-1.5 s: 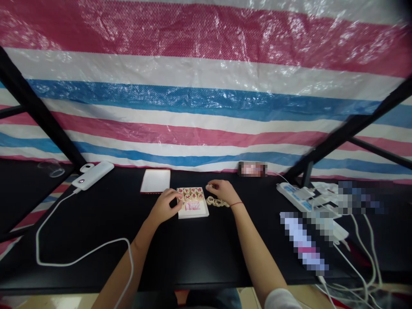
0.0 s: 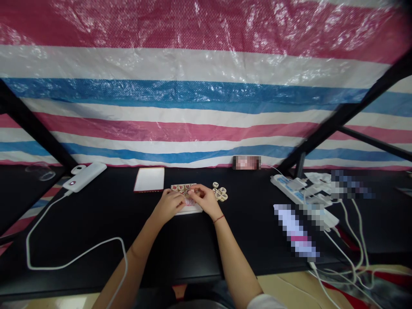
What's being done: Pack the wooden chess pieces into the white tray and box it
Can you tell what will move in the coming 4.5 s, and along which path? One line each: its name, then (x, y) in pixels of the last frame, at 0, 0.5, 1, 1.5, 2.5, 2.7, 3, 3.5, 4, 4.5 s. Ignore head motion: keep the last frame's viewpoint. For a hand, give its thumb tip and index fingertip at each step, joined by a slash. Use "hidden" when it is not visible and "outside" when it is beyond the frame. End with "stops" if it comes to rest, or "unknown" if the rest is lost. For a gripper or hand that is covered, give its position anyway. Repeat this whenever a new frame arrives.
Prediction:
round wooden chess piece: (191, 191) (187, 197) (186, 199) (183, 201) stops
round wooden chess piece: (216, 185) (216, 185) (216, 185) (216, 185) (215, 186) (215, 186) (214, 186) (194, 187) (191, 198) (191, 201)
left hand: (185, 201)/(183, 206) (182, 203)/(183, 203) (181, 203)/(180, 202) (176, 204)/(178, 200) (177, 200)/(178, 194) (177, 200)/(179, 195) (176, 198)/(178, 195) (191, 192)/(194, 185) (189, 200)/(190, 200) (190, 204)/(193, 202)
right hand: (189, 193)/(190, 190) (189, 203)/(184, 196) (188, 204)/(185, 201) (186, 204)/(183, 202) (214, 183)/(214, 182) (213, 187)/(214, 186) (213, 190)/(214, 187) (193, 186)/(193, 182) (198, 185)/(198, 184) (197, 187)/(197, 186)

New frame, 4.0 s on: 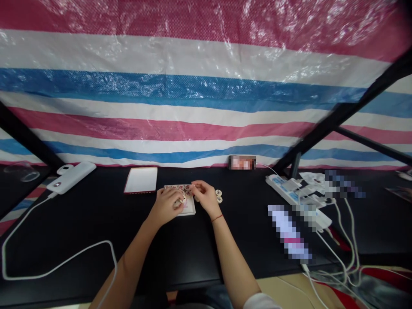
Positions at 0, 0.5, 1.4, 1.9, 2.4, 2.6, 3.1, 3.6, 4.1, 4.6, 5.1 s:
left hand: (181, 203)/(182, 202) (182, 206)/(185, 204) (171, 192)/(174, 192) (170, 192)/(174, 192) (170, 192)/(174, 192) (171, 193)/(175, 193) (173, 194)/(176, 194) (171, 193)/(175, 194) (165, 212)/(168, 212) (159, 213)/(162, 212) (159, 212)/(163, 211)
right hand: (190, 187)/(190, 185) (189, 189)/(189, 187) (182, 206)/(182, 204) (182, 204)/(180, 204) (183, 200)/(183, 203) (187, 196)/(188, 201) (198, 196)/(199, 205) (199, 196)/(201, 208) (205, 206)/(209, 220) (220, 191)/(221, 189) (211, 190)/(212, 188)

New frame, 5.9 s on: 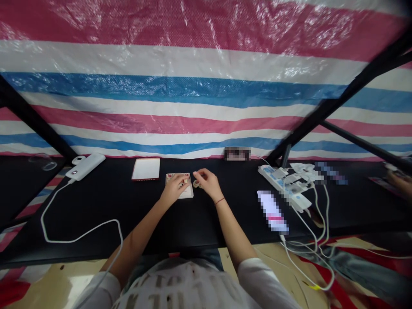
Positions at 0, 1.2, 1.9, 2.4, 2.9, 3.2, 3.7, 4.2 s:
left hand: (188, 184)/(189, 179) (177, 211)/(180, 211) (143, 266)/(154, 257) (141, 267)/(147, 264) unknown
right hand: (195, 174)/(196, 177) (192, 186)/(191, 184) (191, 184)/(189, 186) (207, 184)/(203, 181) (200, 186)/(196, 185) (198, 188)/(192, 182) (198, 187)/(190, 183) (193, 189)/(189, 189)

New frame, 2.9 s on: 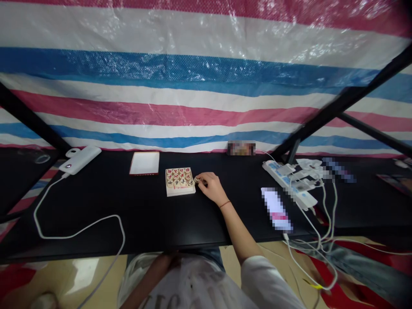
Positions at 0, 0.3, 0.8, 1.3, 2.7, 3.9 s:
round wooden chess piece: (197, 179) (196, 179) (195, 178) hidden (184, 182) (189, 184)
right hand: (201, 181)/(197, 180) (199, 183)/(192, 177) (199, 183)/(191, 178) (194, 185)/(189, 184) (180, 186)/(180, 181) (191, 185)/(191, 181)

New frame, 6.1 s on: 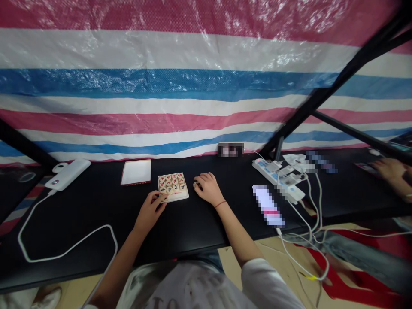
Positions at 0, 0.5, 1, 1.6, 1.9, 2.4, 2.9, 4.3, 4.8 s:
round wooden chess piece: hidden hidden (183, 187) (186, 185) (186, 184) (179, 193) (171, 196) hidden hidden
round wooden chess piece: (203, 183) (203, 183) (203, 183) (203, 183) (203, 183) (203, 183) (203, 183) (182, 186) (192, 186)
left hand: (164, 202)/(167, 196) (162, 201)/(166, 196) (175, 198)/(177, 188) (169, 197)/(169, 196) (171, 199)/(172, 197) (169, 199)/(169, 200) (167, 201)/(168, 197) (176, 194)/(179, 187) (175, 195)/(175, 194)
right hand: (197, 184)/(193, 181) (197, 186)/(193, 184) (178, 193)/(178, 188) (185, 184)/(187, 180) (186, 186)/(187, 182) (177, 197)/(177, 190) (174, 197)/(173, 196) (178, 191)/(179, 187) (191, 186)/(192, 182)

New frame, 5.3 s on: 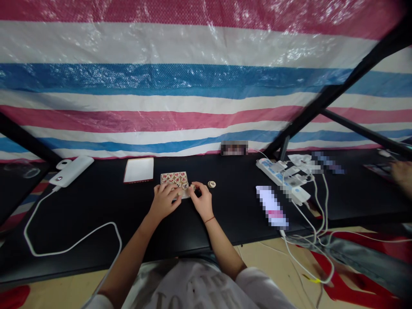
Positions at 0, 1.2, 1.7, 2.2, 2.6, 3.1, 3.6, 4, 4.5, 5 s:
round wooden chess piece: (192, 187) (193, 187) (193, 188) (190, 190) (180, 195) stops
round wooden chess piece: (212, 185) (212, 185) (212, 185) (212, 185) (212, 185) (209, 184) (190, 182) (181, 191) (184, 193) (186, 194)
left hand: (179, 195)/(182, 190) (180, 191)/(183, 195) (179, 194)/(182, 197) (174, 195)/(179, 193) (172, 201)/(176, 189) (174, 199)/(179, 192) (184, 188)/(186, 180) (181, 191)/(182, 188) (185, 197)/(185, 196) (174, 201)/(175, 189)
right hand: (191, 188)/(191, 184) (193, 188)/(193, 184) (192, 188)/(193, 185) (189, 191)/(188, 187) (180, 197)/(179, 196) (206, 186)/(206, 179) (185, 185)/(187, 180) (196, 177)/(197, 175) (197, 179)/(199, 177) (181, 198)/(185, 195)

